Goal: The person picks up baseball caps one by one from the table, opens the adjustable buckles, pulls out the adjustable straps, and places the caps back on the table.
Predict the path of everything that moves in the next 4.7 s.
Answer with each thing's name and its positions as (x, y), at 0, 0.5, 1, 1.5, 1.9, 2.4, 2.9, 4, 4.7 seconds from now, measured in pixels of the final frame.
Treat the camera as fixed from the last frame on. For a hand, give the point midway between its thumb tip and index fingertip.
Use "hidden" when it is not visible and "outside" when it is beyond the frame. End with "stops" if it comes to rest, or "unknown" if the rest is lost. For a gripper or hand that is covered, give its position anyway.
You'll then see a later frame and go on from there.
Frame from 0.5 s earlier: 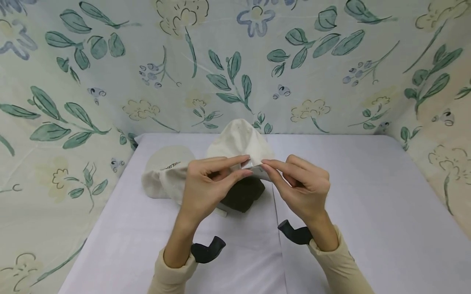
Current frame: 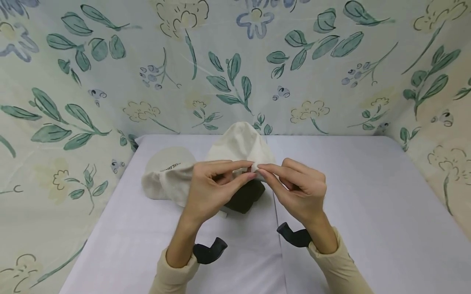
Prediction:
white baseball cap: (241, 149) (238, 148) (235, 147) (234, 146) (233, 147) (232, 147) (229, 149) stops
left hand: (257, 173) (251, 168) (245, 162) (244, 161) (244, 161) (244, 162) (251, 166) (244, 165) (237, 161)
right hand: (267, 173) (267, 168) (263, 171) (260, 169) (263, 168) (263, 168) (260, 171) (257, 174) (252, 175)

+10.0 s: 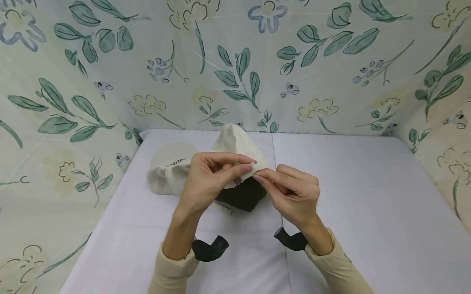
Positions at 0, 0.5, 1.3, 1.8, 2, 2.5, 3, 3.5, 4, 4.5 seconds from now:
white baseball cap: (237, 151) (239, 150) (240, 150) (240, 153) (236, 151) (239, 151) (241, 149) (240, 152) (242, 151) (248, 148)
left hand: (254, 166) (251, 164) (241, 157) unknown

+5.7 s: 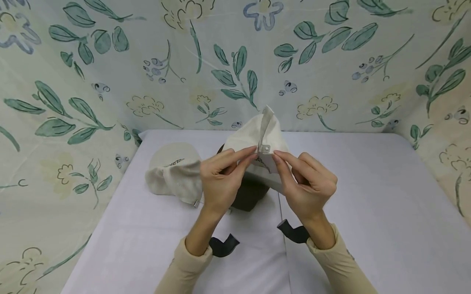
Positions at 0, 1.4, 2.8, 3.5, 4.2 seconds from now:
white baseball cap: (255, 145) (254, 146) (263, 150) (266, 149) (272, 151)
left hand: (259, 154) (257, 158) (270, 164) (274, 166) (260, 164)
right hand: (283, 155) (271, 164) (284, 163) (300, 153) (318, 145)

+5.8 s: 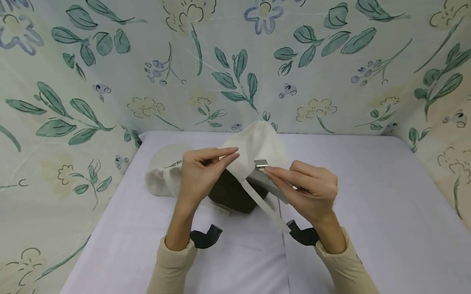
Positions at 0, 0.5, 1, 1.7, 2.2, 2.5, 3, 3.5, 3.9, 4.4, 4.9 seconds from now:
white baseball cap: (255, 157) (241, 174) (237, 192) (240, 197) (244, 203) (244, 204) (244, 204) (244, 204) (248, 203) (264, 194) (291, 181)
left hand: (241, 155) (228, 145) (232, 152) (237, 163) (239, 161) (239, 161) (239, 161) (240, 162) (242, 163) (256, 164) (282, 151)
right hand: (274, 175) (260, 211) (260, 240) (258, 246) (254, 185) (255, 189) (254, 191) (252, 192) (264, 187) (288, 177) (314, 160)

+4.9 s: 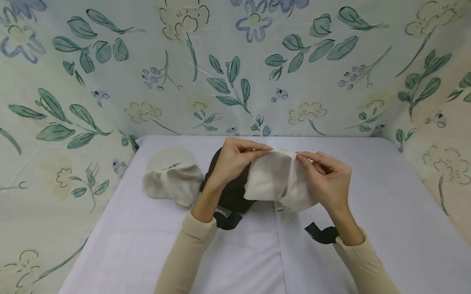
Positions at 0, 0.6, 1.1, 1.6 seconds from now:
white baseball cap: (282, 178) (297, 162) (298, 176) (294, 170)
left hand: (273, 151) (294, 137) (296, 155) (290, 167)
right hand: (303, 158) (321, 141) (319, 159) (314, 172)

